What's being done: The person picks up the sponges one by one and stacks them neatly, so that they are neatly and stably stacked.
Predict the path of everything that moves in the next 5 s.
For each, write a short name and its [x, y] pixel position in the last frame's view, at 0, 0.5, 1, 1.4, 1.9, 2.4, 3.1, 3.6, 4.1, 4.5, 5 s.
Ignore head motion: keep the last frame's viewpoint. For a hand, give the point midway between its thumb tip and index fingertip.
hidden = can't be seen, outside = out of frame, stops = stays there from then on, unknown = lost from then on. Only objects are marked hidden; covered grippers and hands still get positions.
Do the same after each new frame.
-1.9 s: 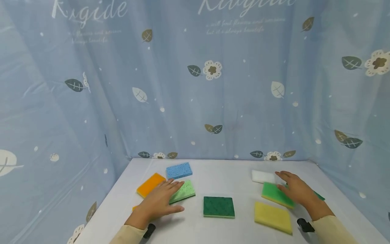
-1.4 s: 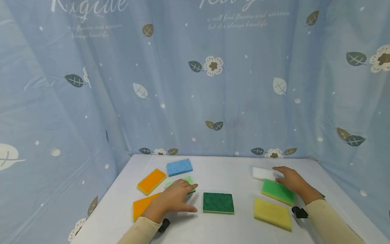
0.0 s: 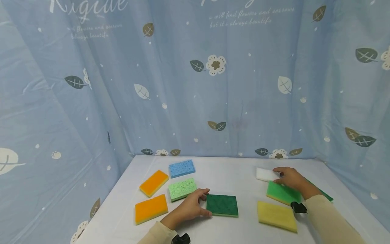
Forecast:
white sponge: [267, 175] [264, 173] [259, 175] [248, 184] [236, 190] [229, 195] [222, 199] stops
right hand: [274, 178] [271, 176] [265, 179] [254, 187] [242, 193] [233, 198] [227, 203] [226, 204] unknown

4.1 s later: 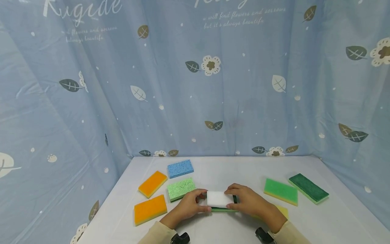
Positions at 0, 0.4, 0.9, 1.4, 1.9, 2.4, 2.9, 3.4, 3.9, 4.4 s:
yellow sponge: [282, 212] [282, 212] [282, 212] [282, 212] [282, 212] [282, 212] [272, 225] [271, 221] [261, 214] [253, 207]

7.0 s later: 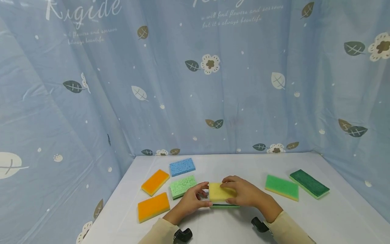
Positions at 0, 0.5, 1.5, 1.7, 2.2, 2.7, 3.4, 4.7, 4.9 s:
bright green and yellow sponge: [282, 187] [282, 187] [282, 187] [282, 187] [282, 187] [282, 187] [279, 185] [268, 178] [260, 176]
right hand: [222, 196] [222, 197] [221, 196] [221, 197] [229, 194] [252, 191] [279, 189] [267, 182] [259, 181]

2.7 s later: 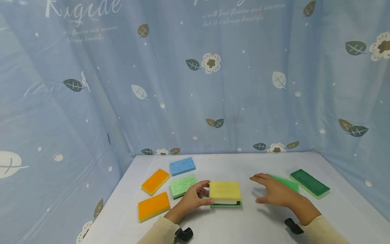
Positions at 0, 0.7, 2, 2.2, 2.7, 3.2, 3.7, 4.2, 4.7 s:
bright green and yellow sponge: [286, 184] [280, 186] [269, 178] [261, 176] [245, 180] [234, 183] [227, 186] stops
right hand: [253, 191] [279, 189] [268, 182] [260, 181] [243, 185] [232, 188] [226, 190] stops

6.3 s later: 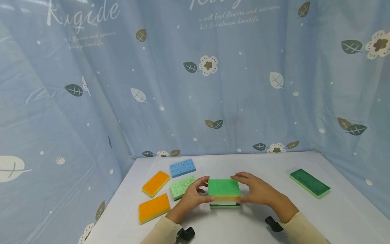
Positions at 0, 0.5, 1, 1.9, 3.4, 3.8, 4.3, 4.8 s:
dark green scouring sponge: [310, 183] [310, 183] [310, 183] [306, 182] [294, 180] [284, 182] [277, 181] [267, 176]
right hand: [232, 191] [255, 190] [285, 185] [306, 184] [297, 184] [286, 185] [279, 184] [270, 178]

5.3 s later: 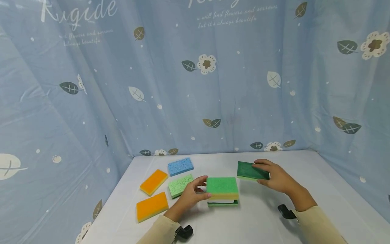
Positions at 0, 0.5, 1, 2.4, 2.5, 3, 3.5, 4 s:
dark green scouring sponge: [254, 172] [243, 172] [238, 176] [223, 182] stops
right hand: [255, 175] [244, 176] [239, 180] [225, 186] stops

